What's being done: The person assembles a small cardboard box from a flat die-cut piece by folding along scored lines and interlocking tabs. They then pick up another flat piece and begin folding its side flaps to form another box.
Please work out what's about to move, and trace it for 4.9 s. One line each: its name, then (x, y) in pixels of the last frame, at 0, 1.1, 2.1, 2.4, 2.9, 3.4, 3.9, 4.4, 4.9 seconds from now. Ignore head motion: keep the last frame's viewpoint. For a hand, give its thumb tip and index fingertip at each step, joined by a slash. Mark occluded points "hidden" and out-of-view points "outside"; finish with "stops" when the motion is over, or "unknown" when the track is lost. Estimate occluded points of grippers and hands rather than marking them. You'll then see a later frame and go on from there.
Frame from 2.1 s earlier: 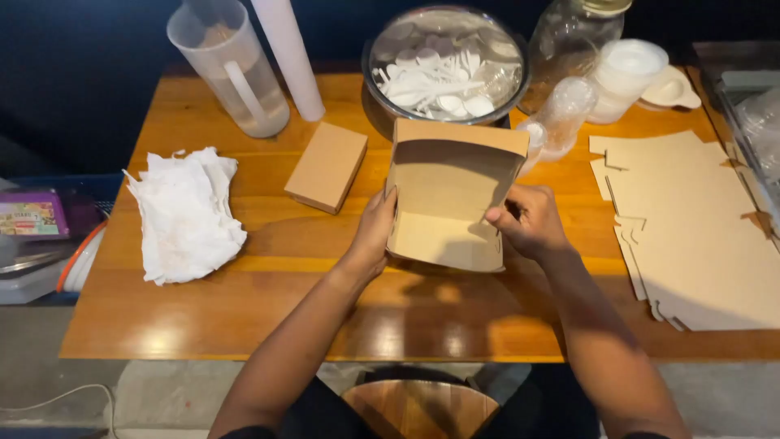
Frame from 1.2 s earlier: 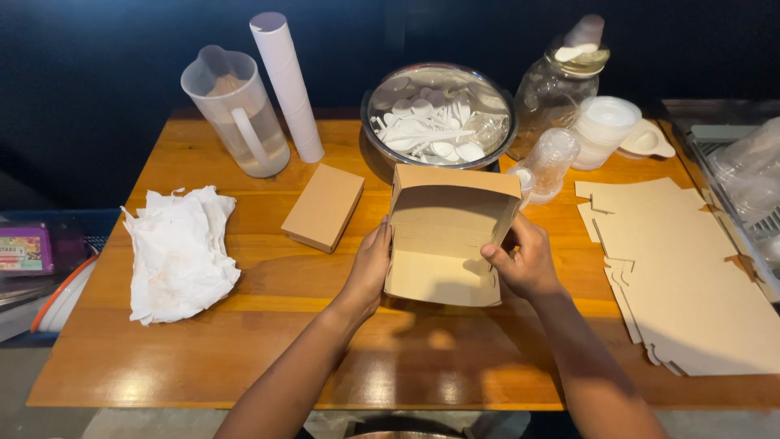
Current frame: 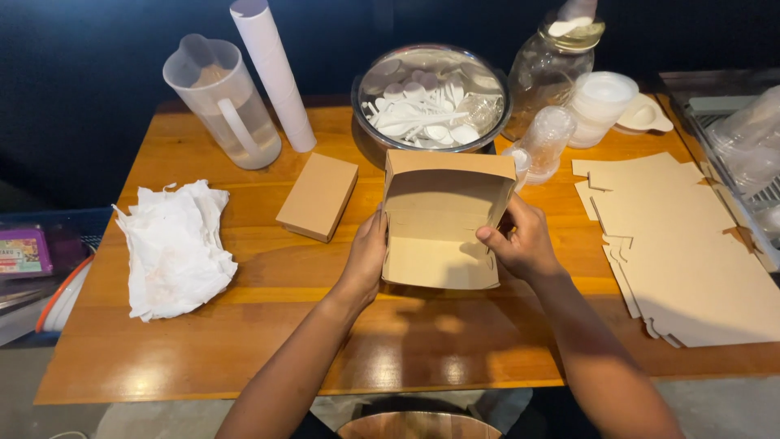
small brown cardboard box: (445, 219) (443, 232) (456, 208) (462, 217) (468, 217) (474, 219) (475, 223) (470, 225) (456, 225)
left hand: (378, 203)/(401, 202) (400, 231)/(401, 188) (400, 215)/(412, 182) (425, 239)/(434, 191) (436, 257)/(442, 203) (452, 269)/(453, 210) (456, 277)/(457, 214) (464, 286)/(457, 216) (439, 257)/(429, 198)
right hand: (480, 227)/(491, 219) (487, 220)/(483, 182) (498, 204)/(500, 173) (486, 208)/(496, 182) (493, 204)/(501, 182) (493, 210)/(504, 181) (494, 209)/(502, 181) (506, 205)/(494, 174) (494, 252)/(491, 174)

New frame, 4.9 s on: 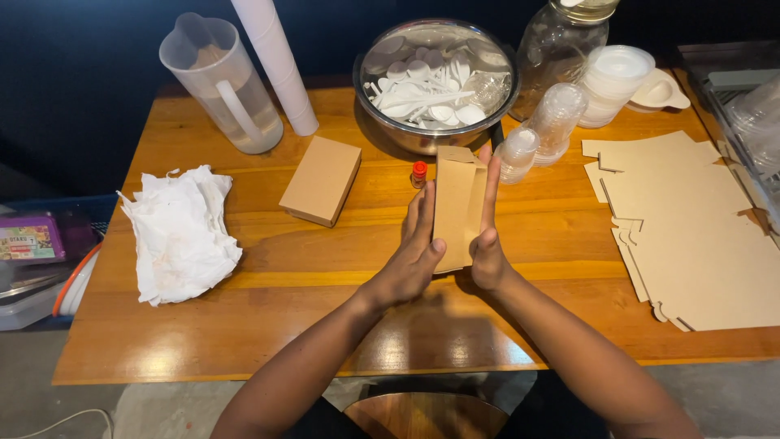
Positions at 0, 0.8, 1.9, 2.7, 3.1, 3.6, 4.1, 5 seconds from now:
small brown cardboard box: (459, 209) (439, 192) stops
left hand: (442, 241)/(432, 182) (423, 207)/(407, 165) (442, 246)/(406, 164) stops
right hand: (498, 236)/(495, 156) (457, 210)/(469, 183) (476, 199)/(462, 165) (477, 193)/(461, 170) (474, 191)/(460, 166) (475, 192)/(462, 170) stops

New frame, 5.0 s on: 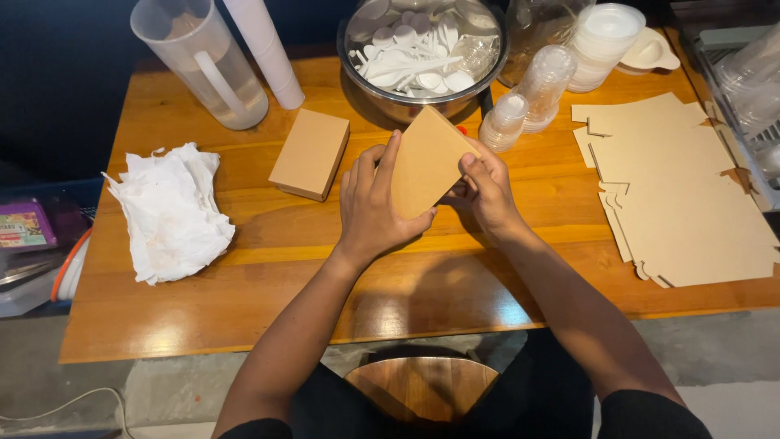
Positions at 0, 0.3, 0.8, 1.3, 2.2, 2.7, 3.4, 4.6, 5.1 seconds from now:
small brown cardboard box: (430, 162) (429, 161) (323, 106) (303, 130) (297, 139) stops
flat die-cut cardboard piece: (674, 190) (674, 190) (674, 190) (674, 190) (684, 194) (685, 191) (597, 182) (445, 263) (429, 263)
left hand: (432, 213)/(396, 131) (432, 212)/(396, 128) (351, 153)/(297, 108) (318, 158)/(292, 136) (406, 207)/(402, 213) (408, 208)/(403, 212) (437, 256)/(465, 185) (407, 182)/(412, 171) (384, 177)/(384, 167)
right hand: (466, 155)/(450, 139) (466, 154)/(449, 138) (499, 138)/(470, 118) (553, 110)/(556, 112) (640, 130)/(626, 161) (634, 132)/(634, 156) (594, 218)/(608, 182) (415, 181)/(437, 177) (491, 168)/(467, 146)

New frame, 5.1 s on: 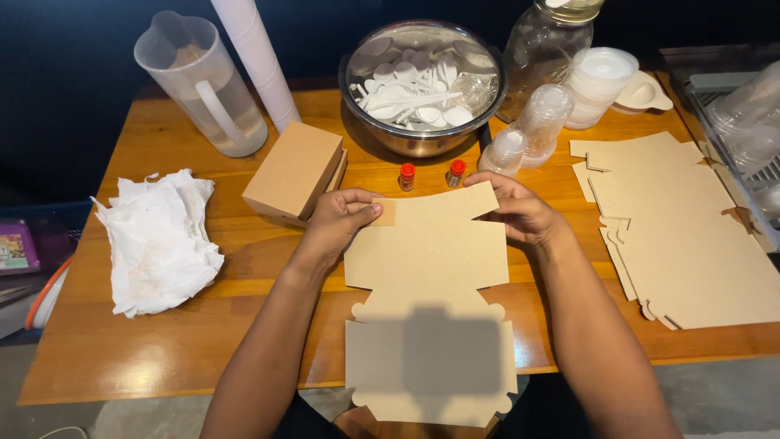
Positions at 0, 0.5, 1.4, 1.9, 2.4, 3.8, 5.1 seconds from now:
flat die-cut cardboard piece: (428, 305) (432, 298) (426, 293) (434, 289) (435, 305) (421, 315) (426, 314)
left hand: (381, 211)/(381, 201) (389, 209)/(390, 197) (386, 205)/(387, 195) (388, 208)/(385, 201) (410, 234)/(400, 213) (416, 270)/(409, 235) (402, 236)/(403, 235)
right hand: (491, 205)/(466, 182) (462, 205)/(461, 180) (465, 214)/(470, 196) (466, 194)/(468, 188) (448, 223)/(448, 194) (430, 258)/(426, 238) (420, 241)/(414, 235)

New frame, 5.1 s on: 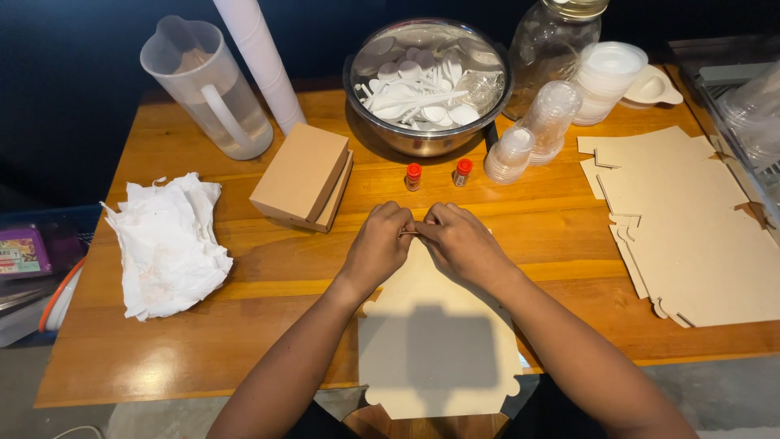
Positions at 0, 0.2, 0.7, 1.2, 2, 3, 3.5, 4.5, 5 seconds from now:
flat die-cut cardboard piece: (434, 312) (429, 314) (440, 300) (435, 265) (446, 275) (437, 267) (441, 269) (451, 234) (457, 275)
left hand: (408, 234)/(409, 233) (405, 243)/(408, 246) (394, 222)/(393, 212) (393, 204)/(403, 207) (415, 225)/(415, 205) (371, 199)/(409, 185) (358, 189)/(414, 179) (413, 240)/(410, 194) (423, 253)/(436, 230)
right hand: (427, 239)/(420, 233) (432, 244)/(438, 246) (445, 206)/(454, 206) (469, 177)/(482, 156) (437, 190)/(454, 184) (448, 190)/(460, 188) (427, 205)/(425, 199) (510, 177)/(513, 168) (498, 241)/(497, 228)

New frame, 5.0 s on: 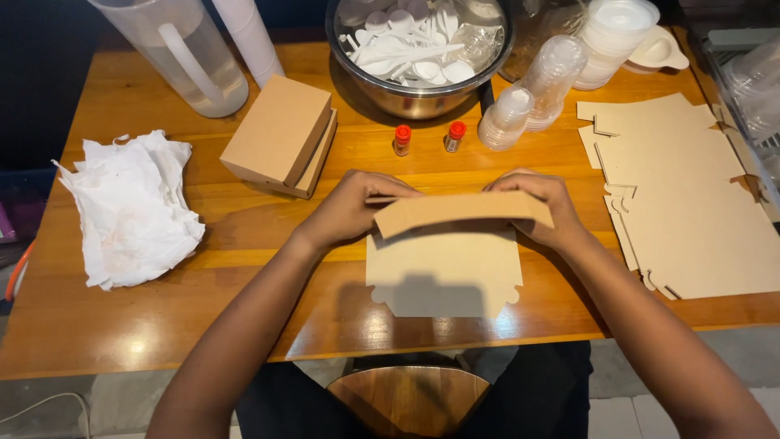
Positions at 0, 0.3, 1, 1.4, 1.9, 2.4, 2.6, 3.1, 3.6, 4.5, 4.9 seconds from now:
flat die-cut cardboard piece: (445, 248) (440, 263) (436, 232) (443, 225) (453, 265) (448, 274) (450, 257) (446, 185) (439, 204) (447, 215) (446, 217)
left hand: (409, 223)/(424, 199) (398, 240)/(413, 223) (380, 181)/(385, 193) (398, 216)/(397, 197) (384, 224)/(401, 229) (381, 231)/(401, 238) (387, 228)/(404, 221) (388, 199)/(375, 192) (398, 220)/(407, 206) (406, 219)/(397, 223) (409, 225)/(397, 227)
right hand: (490, 212)/(490, 199) (486, 227)/(477, 223) (481, 228)/(485, 185) (473, 216)/(487, 197) (491, 222)/(479, 216) (488, 234)/(477, 226) (494, 225)/(488, 215) (495, 198)/(507, 189) (483, 210)/(489, 194) (509, 224)/(499, 221) (486, 217)/(487, 220)

